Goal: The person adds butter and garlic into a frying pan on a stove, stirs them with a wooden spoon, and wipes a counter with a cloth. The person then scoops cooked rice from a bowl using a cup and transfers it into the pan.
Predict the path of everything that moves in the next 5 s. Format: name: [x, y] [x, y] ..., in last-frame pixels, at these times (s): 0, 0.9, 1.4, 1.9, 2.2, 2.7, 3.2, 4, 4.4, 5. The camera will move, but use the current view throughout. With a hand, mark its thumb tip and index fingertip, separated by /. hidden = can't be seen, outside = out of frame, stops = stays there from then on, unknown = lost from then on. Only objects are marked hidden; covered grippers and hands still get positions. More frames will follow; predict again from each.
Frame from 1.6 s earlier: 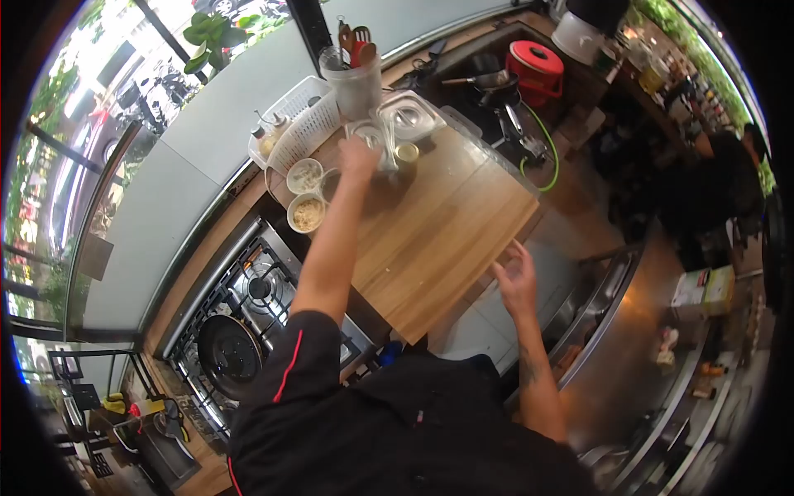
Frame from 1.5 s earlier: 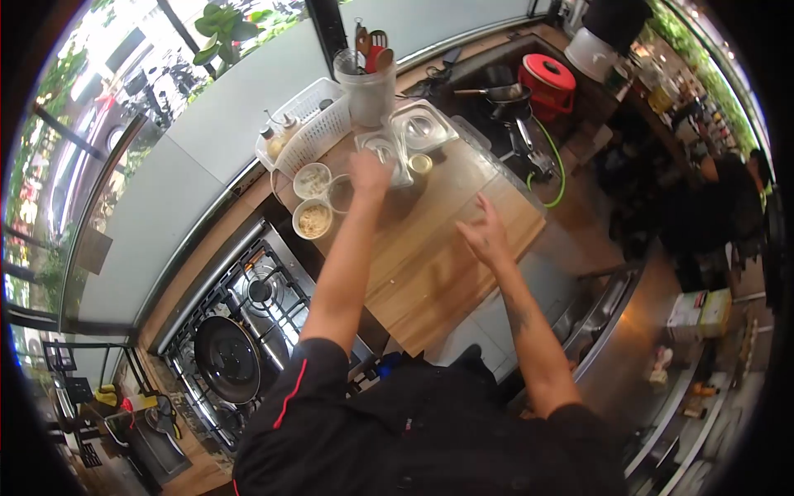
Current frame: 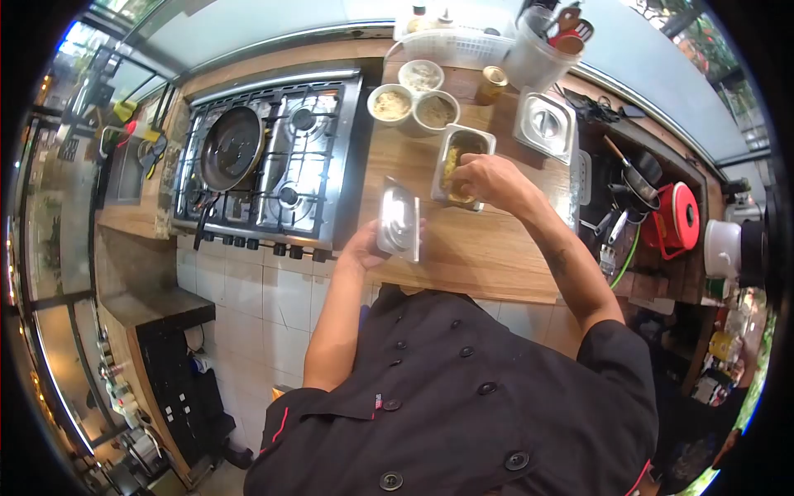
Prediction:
steel container lid: [398, 221] [409, 204] [414, 210] [407, 216] [369, 224] [227, 261] [214, 274] [449, 157] [479, 159] [480, 135]
rectangular steel container of garlic butter: [463, 167] [469, 168] [469, 168] [469, 168] [469, 168] [469, 168] [469, 168] [469, 168] [469, 168] [479, 139]
metal spoon: hidden [466, 189] [470, 201] [496, 188] [484, 181] [215, 153] [237, 143] hidden hidden hidden
dollop of yellow garlic butter: hidden hidden [458, 192] [470, 178] [461, 167] [230, 143] [228, 156] stops
left hand: [396, 215]/[414, 212] [396, 201]/[413, 185] [406, 208]/[421, 199] [395, 213]/[413, 198] [351, 217]/[376, 198] [212, 258]/[225, 238] [201, 273]/[211, 254] [448, 174]/[438, 172] [484, 162]/[470, 151] [326, 246]/[321, 239]
right hand: [470, 190]/[458, 181] [480, 196]/[476, 190] [485, 205]/[482, 202] [525, 191]/[515, 191] [517, 188]/[505, 186] [222, 152]/[225, 149] [250, 144]/[251, 141] [472, 229]/[507, 214] [518, 216]/[525, 207] [502, 168]/[502, 161]

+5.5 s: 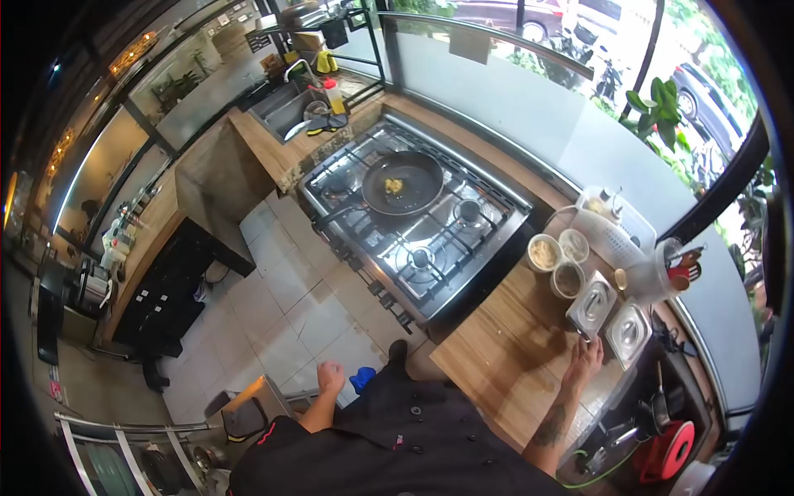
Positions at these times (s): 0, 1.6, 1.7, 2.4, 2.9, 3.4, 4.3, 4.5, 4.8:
dollop of yellow garlic butter: [393, 186] [393, 186] [393, 186] [378, 183] [375, 184] [379, 174] [385, 179] [380, 184] [391, 180]
black frying pan: [402, 182] [402, 182] [402, 182] [381, 181] [385, 177] [388, 174] [387, 185] [389, 179] [393, 172]
wooden spoon: hidden [702, 360] [502, 326] [367, 210] [363, 187] [351, 176] [371, 175] [374, 174] [366, 184]
left hand: [340, 365]/[337, 365] [307, 308]/[303, 316] [309, 239]/[312, 251] [347, 225]/[348, 237] [335, 220]/[339, 231] [336, 212]/[337, 221] [341, 227]/[341, 236] [342, 228]/[340, 235] [342, 217]/[342, 226]
right hand: [597, 340]/[597, 336] [718, 345]/[727, 333] [495, 332]/[500, 329] [352, 247]/[364, 237] [356, 194]/[362, 196] [346, 190]/[353, 190] [361, 193]/[368, 193] [363, 186]/[369, 173] [359, 193]/[365, 189]

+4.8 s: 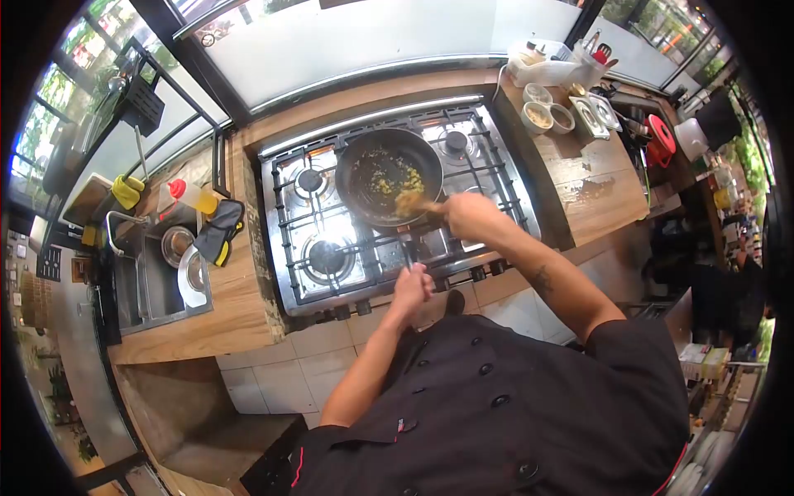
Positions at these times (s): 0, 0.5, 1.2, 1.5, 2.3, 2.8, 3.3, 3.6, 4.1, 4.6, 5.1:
dollop of yellow garlic butter: [399, 185] [398, 181] [379, 174] [388, 186] [396, 186] [396, 186] [396, 186] hidden hidden hidden hidden
black frying pan: [388, 177] [393, 187] [388, 177] [389, 180] [396, 181] [409, 189] [409, 189] [409, 189] [409, 189] [409, 189] hidden
wooden spoon: [427, 206] [411, 210] [422, 201] [422, 193] [442, 191] [567, 202] [585, 210] stops
grey cloth with yellow trim: hidden hidden hidden hidden hidden hidden [533, 454] [533, 454] [534, 457] [533, 452] [626, 388]
left hand: [424, 265]/[429, 271] [431, 267]/[438, 272] [416, 261]/[423, 267] [418, 263]/[427, 268] [412, 272]/[429, 283] [395, 321]/[402, 334] [470, 343]/[451, 335] [485, 365]/[478, 351] [529, 463]/[533, 467] [530, 468]/[539, 474] [629, 402]/[638, 398]
right hand: [443, 219]/[429, 211] [435, 229]/[434, 224] [442, 219]/[434, 212] [453, 222]/[452, 214] [471, 241]/[476, 228] [582, 233]/[586, 230] [596, 266]/[612, 261] [546, 436]/[553, 449] [462, 476]/[466, 478] outside/[366, 494] [434, 468]/[428, 463]

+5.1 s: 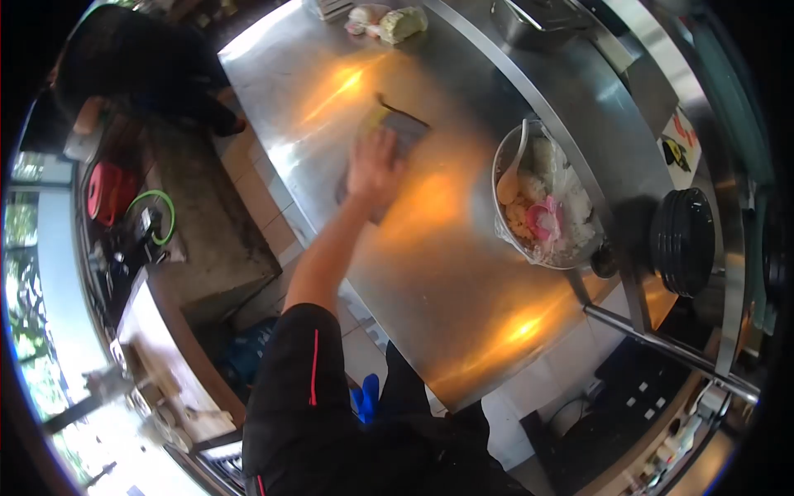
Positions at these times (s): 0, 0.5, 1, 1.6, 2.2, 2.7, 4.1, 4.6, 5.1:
grey cloth with yellow trim: [383, 155] [453, 298] [353, 121] [491, 342] [522, 372] stops
brown bowl of cooked rice: hidden hidden hidden hidden [695, 402] [695, 402] [708, 371] [665, 380] [549, 378]
white rice paddle: hidden hidden hidden hidden [702, 395] [702, 395] [710, 365] [660, 391] [547, 404]
left hand: [401, 161]/[390, 133] [464, 326]/[472, 297] [369, 121]/[357, 101] [495, 360]/[510, 332] [519, 390]/[523, 375] [617, 311]/[614, 308] [704, 365]/[699, 358] [647, 396]/[644, 392] [537, 391]/[531, 381]
right hand: [510, 447]/[504, 450] [484, 452]/[481, 453] [455, 463]/[456, 459] [423, 469]/[423, 464] [518, 468]/[508, 466] [632, 407]/[625, 404] [699, 386]/[694, 385] [663, 392]/[660, 380] [604, 397]/[604, 394]

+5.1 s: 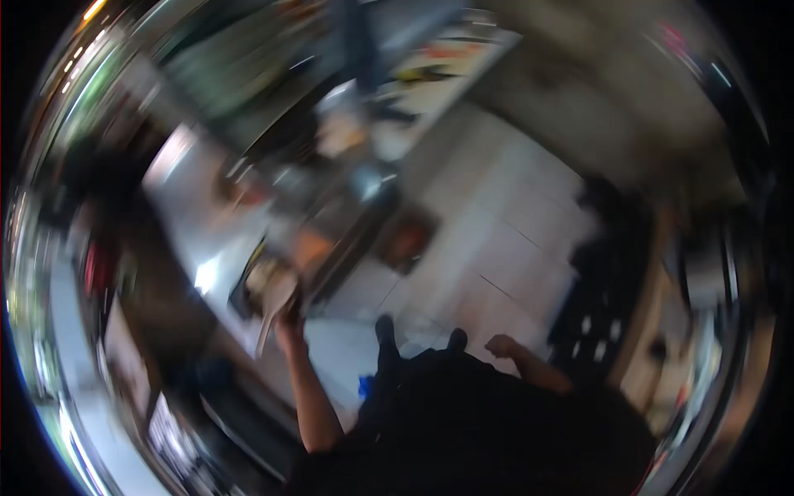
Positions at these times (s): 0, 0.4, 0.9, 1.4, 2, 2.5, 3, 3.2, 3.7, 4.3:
brown bowl of cooked rice: [272, 285] [265, 237] [278, 250] hidden hidden hidden hidden hidden hidden hidden
white rice paddle: [273, 308] [259, 251] [264, 257] hidden hidden hidden hidden hidden hidden hidden
crumpled grey and yellow rag: [419, 74] [419, 74] [419, 74] [419, 74] [412, 86] stops
black printed bread bag: [392, 114] [392, 114] [392, 114] [392, 114] [392, 114] [389, 102] [373, 103] [396, 70] [455, 18] [489, 13]
left hand: [289, 311]/[286, 304] [284, 251]/[270, 249] [320, 274]/[322, 288] [459, 164]/[453, 169] [415, 83]/[409, 84] [427, 84]/[412, 82] [403, 90]/[398, 106] [425, 66]/[414, 73] [472, 27]/[448, 31] [491, 39]/[487, 41]
right hand: [485, 346]/[491, 344] [471, 338]/[472, 341] [530, 304]/[531, 308] [569, 223]/[567, 229] [543, 119]/[542, 123] [527, 93]/[526, 97] [518, 80]/[521, 82] [503, 57]/[502, 61] [439, 4]/[438, 13] outside/[460, 3]

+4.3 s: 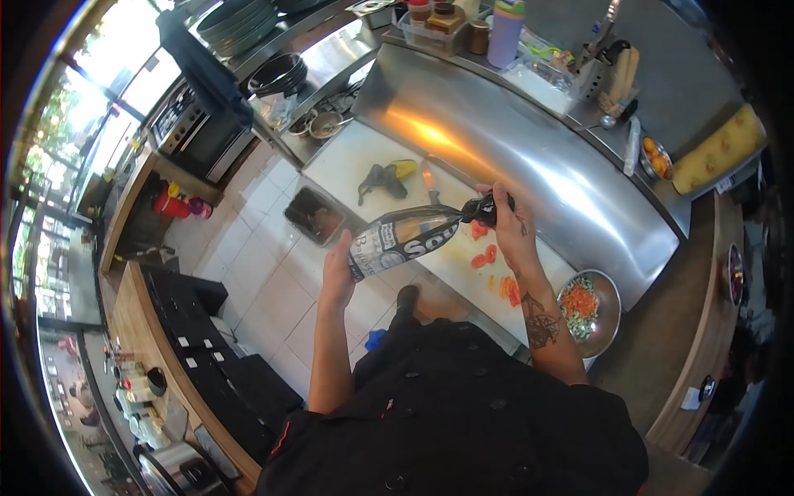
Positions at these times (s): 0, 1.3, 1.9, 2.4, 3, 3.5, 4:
black printed bread bag: [416, 234] [346, 152] [380, 145] stops
left hand: [345, 230]/[369, 236] [321, 175]/[314, 172] [437, 239]/[433, 229] [421, 291]/[412, 290] [429, 295]/[420, 296] [432, 302]/[423, 303] [428, 304]/[421, 305]
right hand: [499, 184]/[481, 191] [475, 273]/[473, 272] [536, 317]/[533, 312] [630, 363]/[629, 356] [634, 359]/[639, 353] stops

